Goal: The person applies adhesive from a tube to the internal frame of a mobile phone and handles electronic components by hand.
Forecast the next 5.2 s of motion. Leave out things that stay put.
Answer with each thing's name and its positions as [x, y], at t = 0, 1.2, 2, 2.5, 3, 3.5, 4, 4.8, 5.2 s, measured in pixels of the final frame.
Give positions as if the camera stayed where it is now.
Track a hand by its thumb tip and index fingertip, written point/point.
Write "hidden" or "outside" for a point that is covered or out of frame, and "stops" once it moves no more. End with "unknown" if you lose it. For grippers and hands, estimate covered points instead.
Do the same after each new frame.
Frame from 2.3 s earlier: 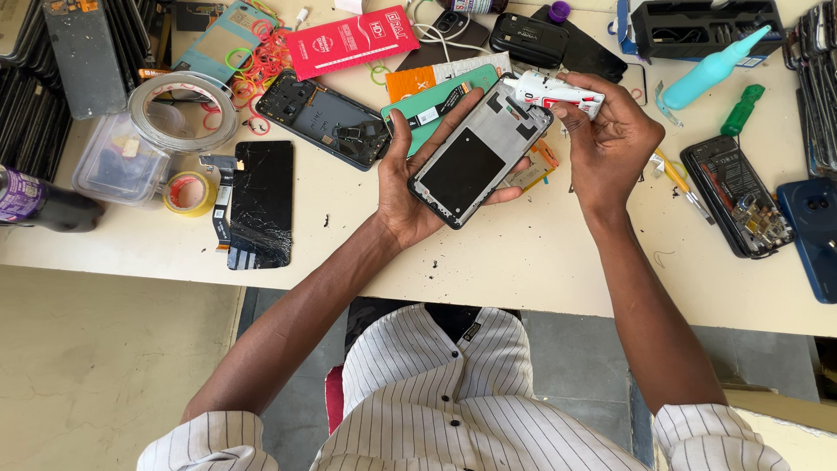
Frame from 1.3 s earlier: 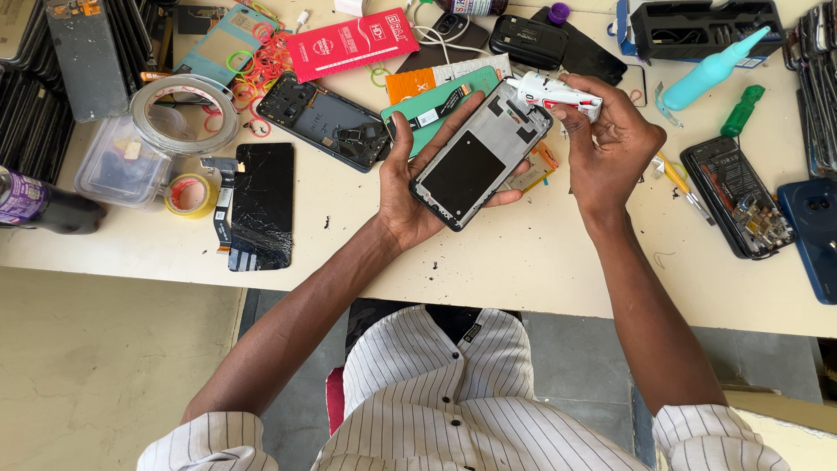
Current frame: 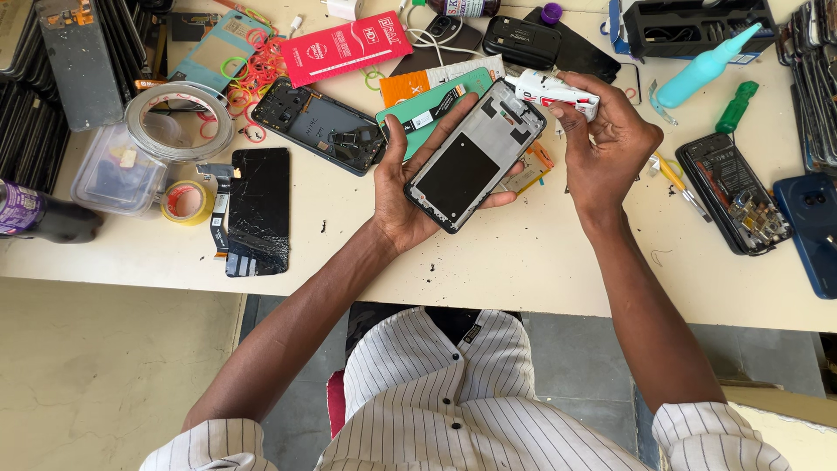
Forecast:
grey and black phone frame: [475, 156] [473, 155] [468, 143] [461, 189] [451, 190] [456, 184] [460, 196] [458, 205] [457, 205]
white and red adhesive tube: [552, 92] [551, 94] [543, 91] [498, 120] [519, 101] [530, 94] [516, 108] [443, 173] [442, 173]
left hand: [381, 117]/[470, 96] [381, 118]/[466, 96] [432, 126]/[458, 89] [407, 126]/[493, 141] [395, 137]/[441, 110] [385, 161]/[404, 122] [391, 143]/[430, 131] stops
right hand: [559, 102]/[569, 76] [554, 104]/[566, 77] [568, 95]/[556, 80] [520, 120]/[507, 105] [545, 103]/[527, 101] [559, 101]/[544, 85] [530, 114]/[527, 92] [454, 181]/[451, 149] [454, 181]/[452, 150]

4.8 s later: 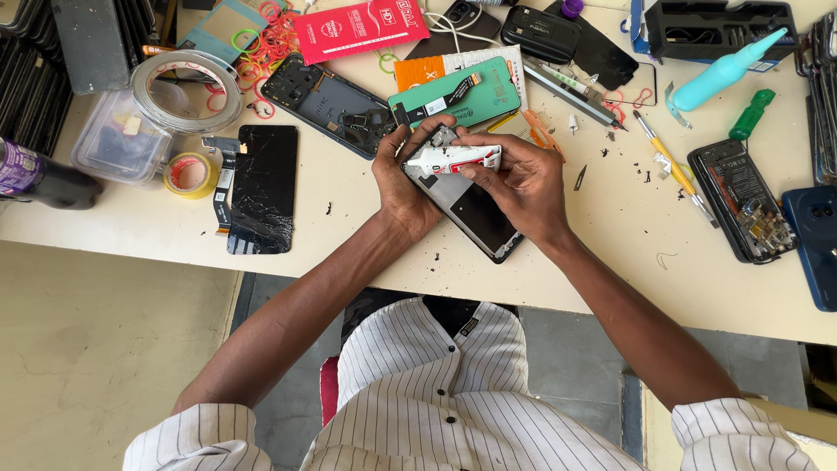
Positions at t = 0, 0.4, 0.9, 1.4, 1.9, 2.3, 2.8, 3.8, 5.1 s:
white and red adhesive tube: [455, 160] [455, 160] [457, 160] [458, 159] [460, 157] [464, 153] [467, 150] [473, 145] [477, 143]
right hand: [467, 169]/[466, 135] [466, 168]/[466, 136] [469, 169]/[469, 136] [470, 167]/[470, 136] [473, 164]/[473, 136] [476, 161]/[476, 133] [479, 156]/[478, 129] [483, 153]/[485, 125] [489, 150]/[489, 122]

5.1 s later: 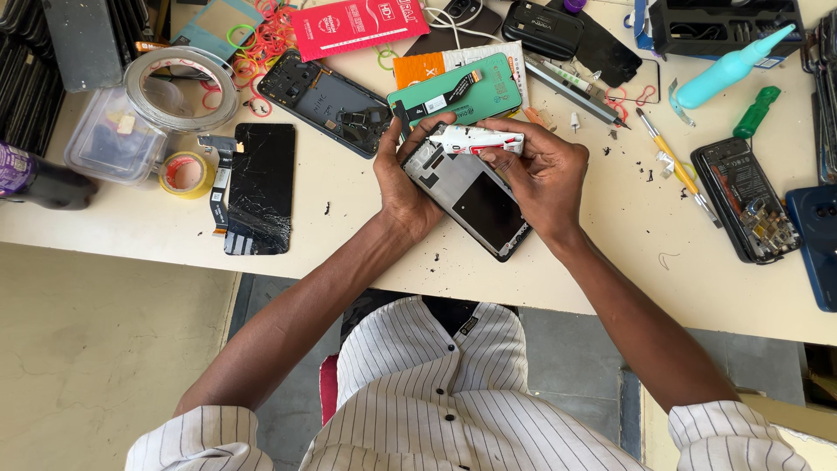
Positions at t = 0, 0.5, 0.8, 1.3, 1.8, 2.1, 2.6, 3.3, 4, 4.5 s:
grey and black phone frame: [468, 192] [469, 192] [469, 191] [469, 191] [469, 192] [469, 192] [470, 192] [471, 191] [465, 184] [476, 168]
white and red adhesive tube: [477, 140] [479, 140] [479, 139] [481, 137] [485, 133] [488, 132] [488, 131] [494, 130] [520, 118] [551, 88]
left hand: [392, 120]/[448, 118] [393, 118]/[449, 118] [393, 118]/[449, 117] [393, 120]/[449, 119] [392, 116]/[450, 116] [392, 116]/[451, 115] [393, 117]/[451, 117] [392, 118]/[451, 117] [379, 117]/[436, 111] [378, 123]/[433, 108]
right hand: [489, 147]/[490, 119] [491, 148]/[493, 118] [491, 146]/[492, 118] [493, 145]/[494, 115] [496, 142]/[498, 113] [496, 140]/[501, 110] [497, 137]/[502, 109] [501, 139]/[506, 112] [522, 126]/[529, 99] [584, 97]/[550, 87]

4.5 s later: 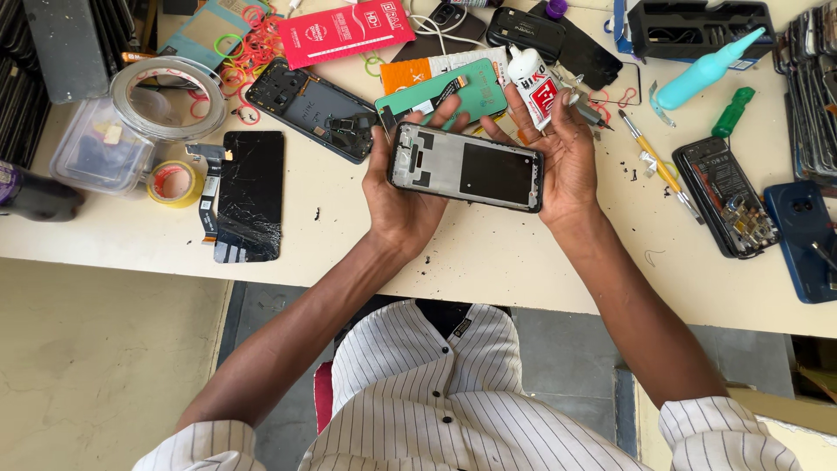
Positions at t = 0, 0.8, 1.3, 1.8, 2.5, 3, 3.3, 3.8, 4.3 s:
grey and black phone frame: [467, 169] [473, 194] [465, 159] stops
white and red adhesive tube: [538, 89] [563, 75] [479, 170] [453, 194] [453, 194] [456, 194] [456, 193] [458, 193] [463, 187]
left hand: [369, 126]/[422, 111] [442, 155]/[486, 122] [397, 102]/[465, 90] [393, 108]/[464, 96] stops
right hand: [570, 96]/[537, 87] [592, 75]/[573, 54] [492, 182]/[495, 148] [466, 207]/[468, 181] [466, 207]/[469, 182] [466, 209]/[469, 183] [468, 207]/[470, 183] [470, 205]/[472, 177] [473, 201]/[477, 175]

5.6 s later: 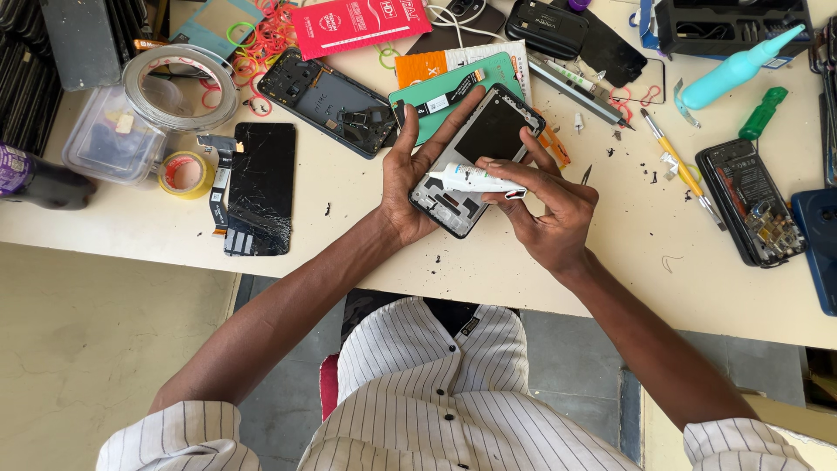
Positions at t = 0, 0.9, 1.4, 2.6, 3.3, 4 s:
white and red adhesive tube: [477, 179] [477, 180] [481, 176] [488, 170] [491, 167] [493, 165]
right hand: [489, 194]/[494, 169] [488, 193]/[494, 169] [492, 187]/[498, 164] [496, 184]/[504, 159] [503, 179]/[508, 153] [509, 177]/[513, 151]

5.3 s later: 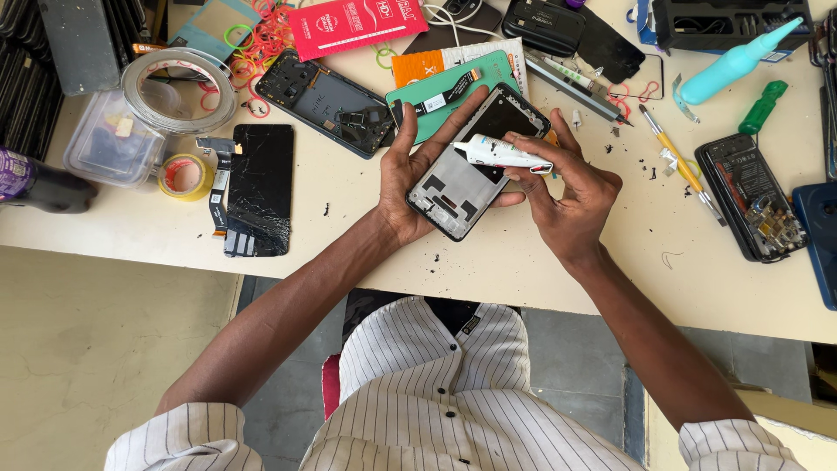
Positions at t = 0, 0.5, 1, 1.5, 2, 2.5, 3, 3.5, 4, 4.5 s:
white and red adhesive tube: [502, 153] [503, 152] [503, 152] [505, 151] [505, 151] [510, 148] [511, 147] [515, 145] [520, 143] [523, 142]
right hand: [514, 165]/[521, 140] [513, 166]/[521, 138] [513, 167]/[523, 138] [515, 164]/[524, 137] [516, 165]/[525, 138] [520, 161]/[530, 135] [523, 162]/[532, 136] [525, 159]/[536, 133] [529, 157]/[540, 130] [530, 154]/[543, 129]

